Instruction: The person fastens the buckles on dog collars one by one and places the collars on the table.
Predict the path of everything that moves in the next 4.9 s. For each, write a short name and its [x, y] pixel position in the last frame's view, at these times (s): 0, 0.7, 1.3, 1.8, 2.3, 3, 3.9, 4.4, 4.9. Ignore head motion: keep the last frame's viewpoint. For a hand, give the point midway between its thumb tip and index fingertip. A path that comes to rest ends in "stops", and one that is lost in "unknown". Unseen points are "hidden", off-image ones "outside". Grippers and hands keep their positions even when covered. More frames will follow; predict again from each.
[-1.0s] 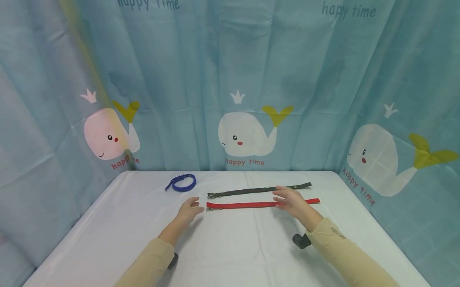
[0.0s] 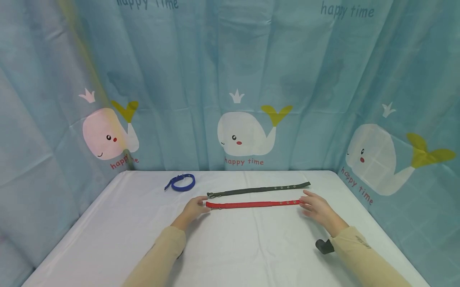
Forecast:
red dog collar: [261, 204] [261, 204] [262, 204] [260, 204] [261, 204] [262, 204] [261, 213] [263, 216] [260, 214]
left hand: [203, 205] [204, 206] [204, 207] [203, 206] [205, 205] [207, 199] [212, 191] stops
right hand: [301, 196] [319, 197] [318, 203] [314, 199] [306, 194] [302, 195] [292, 187] [293, 178] [286, 177]

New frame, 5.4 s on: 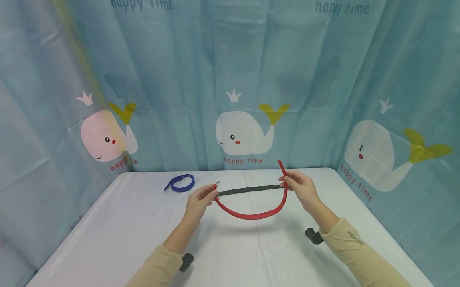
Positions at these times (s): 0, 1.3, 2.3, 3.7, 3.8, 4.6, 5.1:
red dog collar: [255, 217] [255, 216] [250, 219] [242, 219] [242, 219] [242, 229] [240, 229]
left hand: [212, 189] [221, 187] [228, 186] [230, 185] [232, 186] [242, 199] [243, 204]
right hand: [279, 177] [255, 185] [244, 189] [244, 195] [244, 194] [230, 192] [237, 179]

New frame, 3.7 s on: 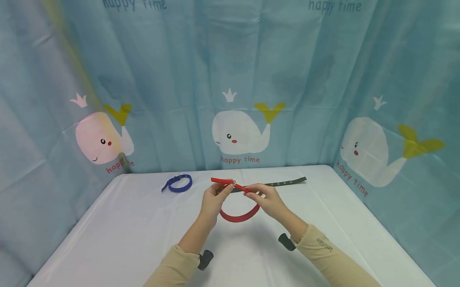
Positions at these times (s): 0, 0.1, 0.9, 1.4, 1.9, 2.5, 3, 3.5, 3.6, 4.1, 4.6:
red dog collar: [239, 218] [240, 217] [239, 227] [237, 228] [237, 210] [238, 223] [231, 208] [229, 206] [229, 206] [226, 210] [225, 214]
left hand: [227, 184] [229, 185] [239, 197] [240, 202] [234, 197] [237, 201] [229, 198] [231, 199] [231, 199] [226, 199] [225, 202]
right hand: [241, 194] [241, 192] [227, 191] [234, 178] [239, 177] [239, 175] [241, 191] [239, 200] [238, 201] [235, 199] [233, 202]

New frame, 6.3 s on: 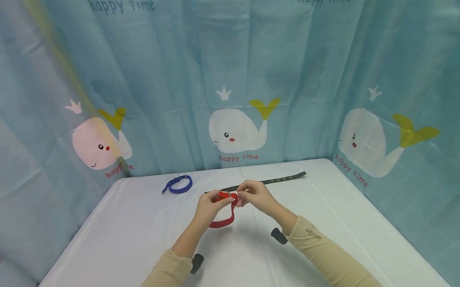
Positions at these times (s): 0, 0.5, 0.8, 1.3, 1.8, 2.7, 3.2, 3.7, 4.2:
right hand: [232, 195] [222, 194] [220, 197] [224, 188] [226, 189] [232, 185] [230, 187] stops

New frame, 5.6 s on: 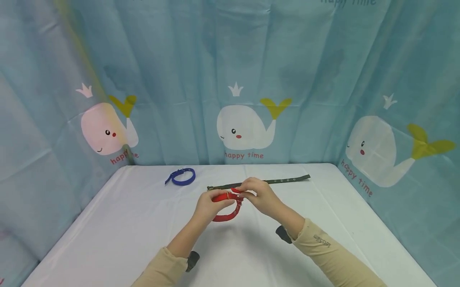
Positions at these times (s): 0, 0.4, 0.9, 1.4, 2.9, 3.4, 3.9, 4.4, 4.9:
red dog collar: [229, 215] [228, 214] [225, 221] [223, 226] [202, 205] [190, 200] [185, 200] [181, 198] [182, 197]
left hand: [226, 197] [226, 200] [222, 197] [222, 197] [183, 206] [172, 204] [167, 204] [162, 202] [162, 201]
right hand: [233, 195] [232, 200] [234, 197] [232, 199] [216, 194] [205, 196] [193, 205] [188, 204] [189, 203]

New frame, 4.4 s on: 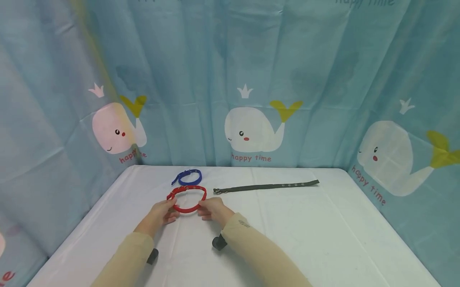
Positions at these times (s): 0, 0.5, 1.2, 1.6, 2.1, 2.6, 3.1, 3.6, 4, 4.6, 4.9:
left hand: [168, 203] [168, 202] [163, 207] [162, 209] [183, 205] [202, 200] [210, 195] [209, 194] [211, 193] stops
right hand: [194, 205] [195, 205] [197, 206] [221, 199] [270, 195] [300, 196] [314, 192] [319, 187] [317, 185] [314, 186] [310, 185]

